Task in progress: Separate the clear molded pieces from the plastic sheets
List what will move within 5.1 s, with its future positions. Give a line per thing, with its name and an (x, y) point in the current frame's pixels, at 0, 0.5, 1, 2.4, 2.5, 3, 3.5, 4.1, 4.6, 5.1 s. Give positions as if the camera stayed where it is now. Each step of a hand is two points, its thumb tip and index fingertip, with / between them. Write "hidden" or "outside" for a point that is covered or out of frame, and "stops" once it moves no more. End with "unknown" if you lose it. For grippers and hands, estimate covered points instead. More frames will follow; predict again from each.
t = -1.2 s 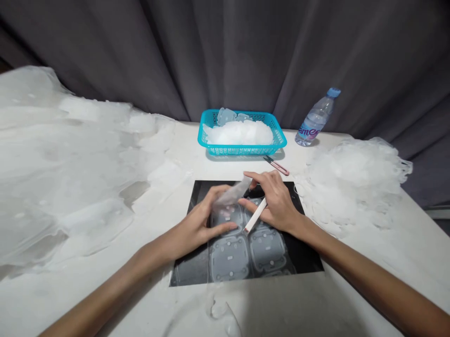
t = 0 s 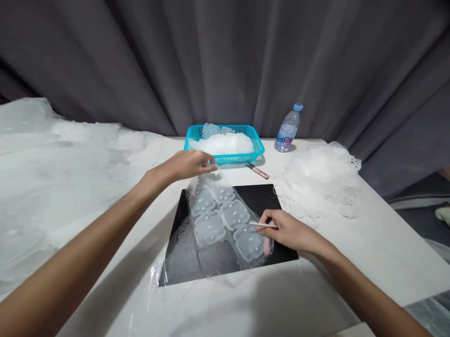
clear molded plastic sheet: (224, 223) (225, 215) (223, 217) (227, 219) (227, 219) (225, 218) (229, 213) (225, 211) (224, 203) (224, 209)
white craft knife: (263, 225) (284, 227) (284, 250) (300, 254) (298, 256) (283, 271) (292, 227) (282, 270) (279, 251) (283, 255)
clear molded plastic piece: (250, 242) (248, 240) (240, 233) (244, 237) (244, 237) (243, 232) (250, 214) (241, 225) (237, 220) (235, 228)
left hand: (216, 172)/(210, 172) (243, 254)/(247, 236) (234, 264)/(243, 250) (231, 279)/(249, 267) (230, 278)/(249, 267) (233, 274)/(251, 260) (235, 279)/(244, 262) (247, 225)/(245, 247) (241, 224)/(241, 221) (246, 234)/(247, 232)
right hand: (254, 230)/(261, 231) (267, 212)/(266, 224) (256, 258)/(253, 254) (270, 255)/(266, 261) (269, 257)/(263, 262) (252, 260)/(246, 250) (264, 215)/(254, 209) (252, 249)/(238, 241) (249, 234)/(250, 233) (253, 234)/(253, 238)

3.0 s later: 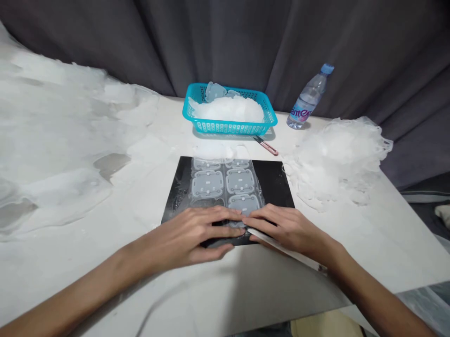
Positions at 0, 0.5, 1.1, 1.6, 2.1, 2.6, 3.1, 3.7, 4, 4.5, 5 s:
clear molded plastic sheet: (225, 189) (229, 184) (226, 179) (224, 172) (224, 178) (222, 182) (220, 181) (223, 183) (222, 185) (225, 184) (228, 178)
white craft knife: (285, 249) (303, 205) (289, 248) (283, 229) (287, 233) (283, 219) (276, 230) (267, 243) (255, 254) (273, 210) (262, 264)
clear molded plastic piece: (244, 206) (254, 187) (244, 198) (238, 192) (236, 201) (235, 212) (235, 214) (251, 208) (241, 216) (259, 194) (251, 213)
left hand: (229, 247)/(250, 235) (231, 253)/(242, 237) (251, 199)/(245, 222) (243, 197)/(242, 194) (249, 207)/(249, 207) (250, 220)/(244, 220) (245, 205)/(249, 216) (221, 204)/(210, 224) (240, 215)/(231, 230) (236, 217)/(231, 231) (241, 191)/(243, 218)
right hand: (251, 236)/(245, 225) (270, 190)/(258, 182) (254, 225)/(239, 214) (251, 209)/(251, 208) (255, 209)/(255, 214) (263, 212)/(255, 207) (258, 213)/(260, 208) (254, 210)/(252, 211) (248, 217)/(237, 211) (264, 185)/(263, 192) (249, 216)/(246, 214)

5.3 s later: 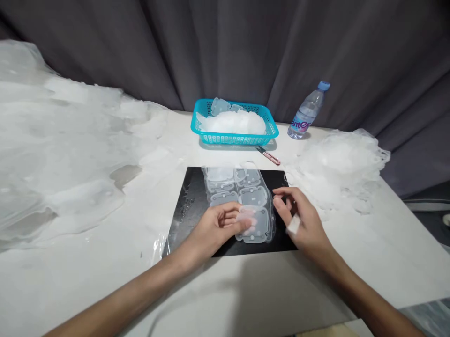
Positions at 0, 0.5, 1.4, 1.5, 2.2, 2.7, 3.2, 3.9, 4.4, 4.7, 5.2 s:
white craft knife: (293, 225) (289, 207) (277, 201) (280, 202) (266, 207) (277, 215) (280, 210) (282, 216) (279, 195) (255, 199) (255, 199)
clear molded plastic piece: (252, 224) (250, 227) (249, 229) (248, 230) (254, 253) (249, 226) (244, 228) (247, 227) (243, 229) (240, 228) (235, 226)
left hand: (258, 223)/(253, 218) (258, 216)/(255, 222) (257, 222)/(253, 227) (257, 222)/(252, 227) (277, 253)/(270, 261) (250, 230)/(261, 226) (255, 229)/(256, 227) (250, 229)/(261, 228) (255, 232)/(257, 228) (254, 227)/(259, 225) (249, 222)/(252, 223)
right hand: (275, 200)/(273, 196) (262, 205)/(267, 217) (259, 210)/(263, 225) (262, 212)/(265, 224) (272, 210)/(268, 211) (262, 225)/(259, 224) (264, 224)/(261, 225) (266, 229)/(263, 227) (271, 203)/(268, 206) (271, 175)/(269, 169) (283, 157)/(281, 159)

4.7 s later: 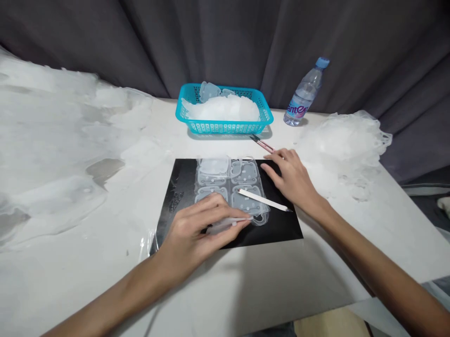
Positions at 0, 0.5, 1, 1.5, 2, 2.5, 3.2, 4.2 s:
pink thread snips: (263, 144) (268, 143) (266, 189) (250, 202) (245, 205) stops
clear molded plastic piece: (229, 225) (224, 223) (214, 219) stops
left hand: (243, 222)/(249, 220) (238, 217)/(242, 218) (226, 212)/(233, 212) (223, 214)/(232, 212) (218, 222)/(233, 210) stops
right hand: (264, 166)/(262, 160) (277, 146)/(275, 149) (258, 192)/(245, 196) (251, 205)/(237, 203) (250, 210)/(233, 197) stops

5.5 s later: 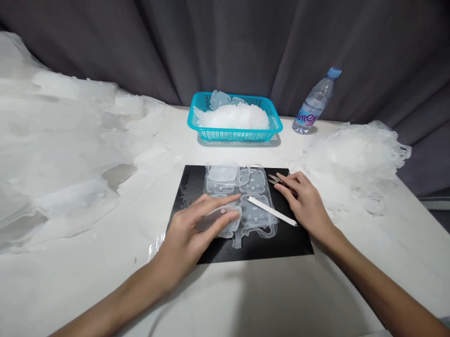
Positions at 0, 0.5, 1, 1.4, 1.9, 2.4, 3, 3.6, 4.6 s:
clear molded plastic sheet: (238, 195) (238, 195) (238, 195) (238, 195) (238, 195) (238, 195) (236, 199) (235, 186) (236, 184)
white craft knife: (272, 211) (272, 211) (272, 211) (272, 211) (272, 211) (272, 211) (279, 181) (298, 205) (290, 222)
clear molded plastic piece: (222, 221) (227, 217) (228, 214) (229, 213) (227, 208) hidden hidden hidden hidden
left hand: (236, 216)/(240, 204) (222, 187)/(243, 198) (203, 176)/(244, 195) (190, 173)/(241, 192) (186, 169)/(238, 188) (214, 74)/(199, 64) (235, 208)/(243, 189) (236, 239)/(256, 207) (240, 243)/(257, 211)
right hand: (277, 184)/(273, 174) (280, 184)/(277, 172) (271, 196)/(263, 186) (266, 202)/(258, 190) (264, 202)/(257, 191) (260, 200)/(254, 189) (276, 190)/(283, 194) (263, 209)/(270, 210) (261, 217)/(254, 215)

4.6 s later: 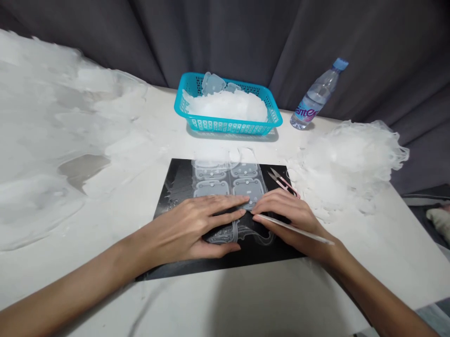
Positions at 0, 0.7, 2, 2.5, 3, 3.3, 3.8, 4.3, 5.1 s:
white craft knife: (295, 229) (296, 238) (297, 238) (291, 244) (296, 238) (292, 242) (288, 246) (293, 243) (293, 241)
left hand: (234, 248)/(254, 214) (241, 265)/(254, 215) (245, 263)/(252, 213) (247, 259)/(252, 214) (242, 257)/(248, 216) (241, 258)/(251, 213) (241, 259)/(252, 213) (241, 258)/(251, 214) (240, 264)/(251, 217)

